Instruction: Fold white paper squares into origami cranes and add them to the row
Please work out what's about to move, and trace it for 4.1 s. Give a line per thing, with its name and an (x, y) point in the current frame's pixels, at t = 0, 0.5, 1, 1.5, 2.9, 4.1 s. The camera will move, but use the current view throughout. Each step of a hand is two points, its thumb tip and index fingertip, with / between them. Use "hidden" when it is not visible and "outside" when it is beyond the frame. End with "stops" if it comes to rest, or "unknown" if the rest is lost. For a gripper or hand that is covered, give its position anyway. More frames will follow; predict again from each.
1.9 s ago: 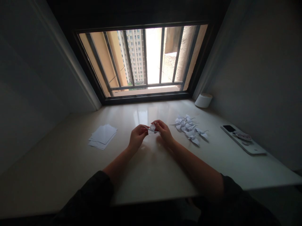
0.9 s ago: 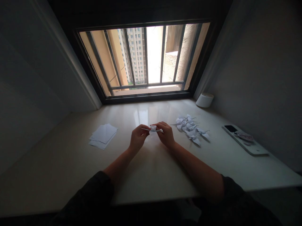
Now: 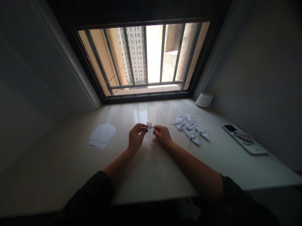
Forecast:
white origami crane: (150, 128) (147, 127) (148, 126) (149, 128) (149, 127) (163, 124)
right hand: (152, 129)/(152, 134) (150, 126)/(149, 133) (149, 128)/(148, 133) (147, 133)/(148, 135) (154, 125)/(154, 124) (169, 121)/(168, 121)

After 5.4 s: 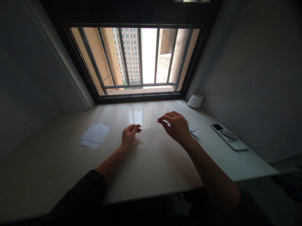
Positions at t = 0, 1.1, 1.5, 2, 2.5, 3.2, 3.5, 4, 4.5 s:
white paper square: (97, 133) (101, 132) (125, 121) (136, 119) (139, 123) (140, 124) (142, 126) stops
left hand: (139, 125)/(141, 127) (105, 137)/(97, 131) (126, 119)/(127, 118) (137, 119)/(138, 120) (135, 120)/(133, 115) (139, 123)/(138, 118) (141, 124)/(140, 118) stops
right hand: (159, 121)/(159, 121) (139, 135)/(136, 131) (135, 136)/(138, 124) (144, 125)/(143, 125) (145, 123)/(144, 124) (146, 123)/(146, 120) (146, 124)/(145, 118) stops

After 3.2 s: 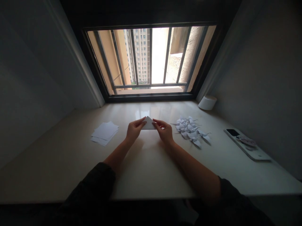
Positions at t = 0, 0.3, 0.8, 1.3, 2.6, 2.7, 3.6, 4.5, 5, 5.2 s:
right hand: (154, 123)/(153, 120) (154, 124)/(153, 118) (153, 124)/(152, 118) (152, 125)/(151, 120) (152, 124)/(152, 127) (152, 124)/(152, 126) (152, 124)/(152, 126) (151, 125)/(150, 127) (151, 126)/(151, 130) (151, 126)/(152, 130)

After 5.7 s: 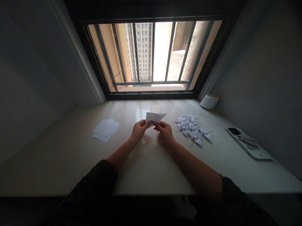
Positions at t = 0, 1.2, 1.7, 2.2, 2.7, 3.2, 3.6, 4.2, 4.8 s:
white paper square: (154, 118) (154, 119) (154, 120) (154, 120) (153, 118) (150, 120) (150, 123) (152, 116) (150, 116)
left hand: (152, 121)/(153, 122) (153, 124)/(152, 128) (153, 124)/(149, 129) (154, 124)/(150, 130) (153, 123)/(150, 128) (147, 122)/(144, 125) (147, 122)/(144, 122) (151, 123)/(151, 124) (144, 117)/(144, 117)
right hand: (154, 122)/(156, 127) (164, 115)/(164, 119) (167, 115)/(164, 120) (169, 115)/(166, 121) (167, 114)/(165, 116) (161, 117)/(159, 117) (153, 131)/(154, 131) (152, 125)/(152, 128) (148, 127)/(149, 130)

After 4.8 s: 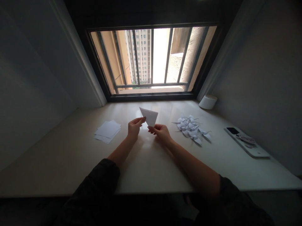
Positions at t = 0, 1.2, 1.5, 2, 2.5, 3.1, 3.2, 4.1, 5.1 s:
white paper square: (150, 117) (144, 121) (146, 121) (150, 118) (150, 118) (150, 119) (149, 119) (153, 118) (150, 122)
left hand: (145, 118)/(145, 118) (133, 116)/(132, 117) (124, 113)/(125, 116) (133, 112)/(142, 114) (144, 118)/(143, 117) (143, 118)/(141, 116) (142, 118)/(141, 117) (147, 121)/(145, 123) (145, 121)/(145, 118)
right hand: (149, 127)/(150, 130) (146, 131)/(150, 135) (149, 131)/(151, 134) (156, 124)/(156, 127) (158, 122)/(158, 116) (154, 125)/(157, 122) (154, 125)/(157, 123) (159, 119)/(160, 120) (155, 127)/(155, 119)

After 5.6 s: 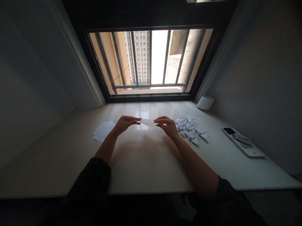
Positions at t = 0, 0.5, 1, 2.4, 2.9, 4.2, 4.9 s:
white paper square: (148, 122) (148, 116) (151, 114) (148, 125) (147, 125) (147, 122) (154, 115)
left hand: (139, 122)/(140, 119) (138, 117)/(139, 115) (142, 118)/(141, 112) (147, 122)/(145, 118) (145, 121)/(144, 118) (143, 119)/(142, 123) (149, 123)/(146, 116)
right hand: (156, 124)/(155, 121) (157, 121)/(158, 120) (161, 116)/(161, 117) (152, 123)/(152, 119) (152, 123)/(159, 114) (150, 124)/(150, 126) (153, 120)/(153, 124)

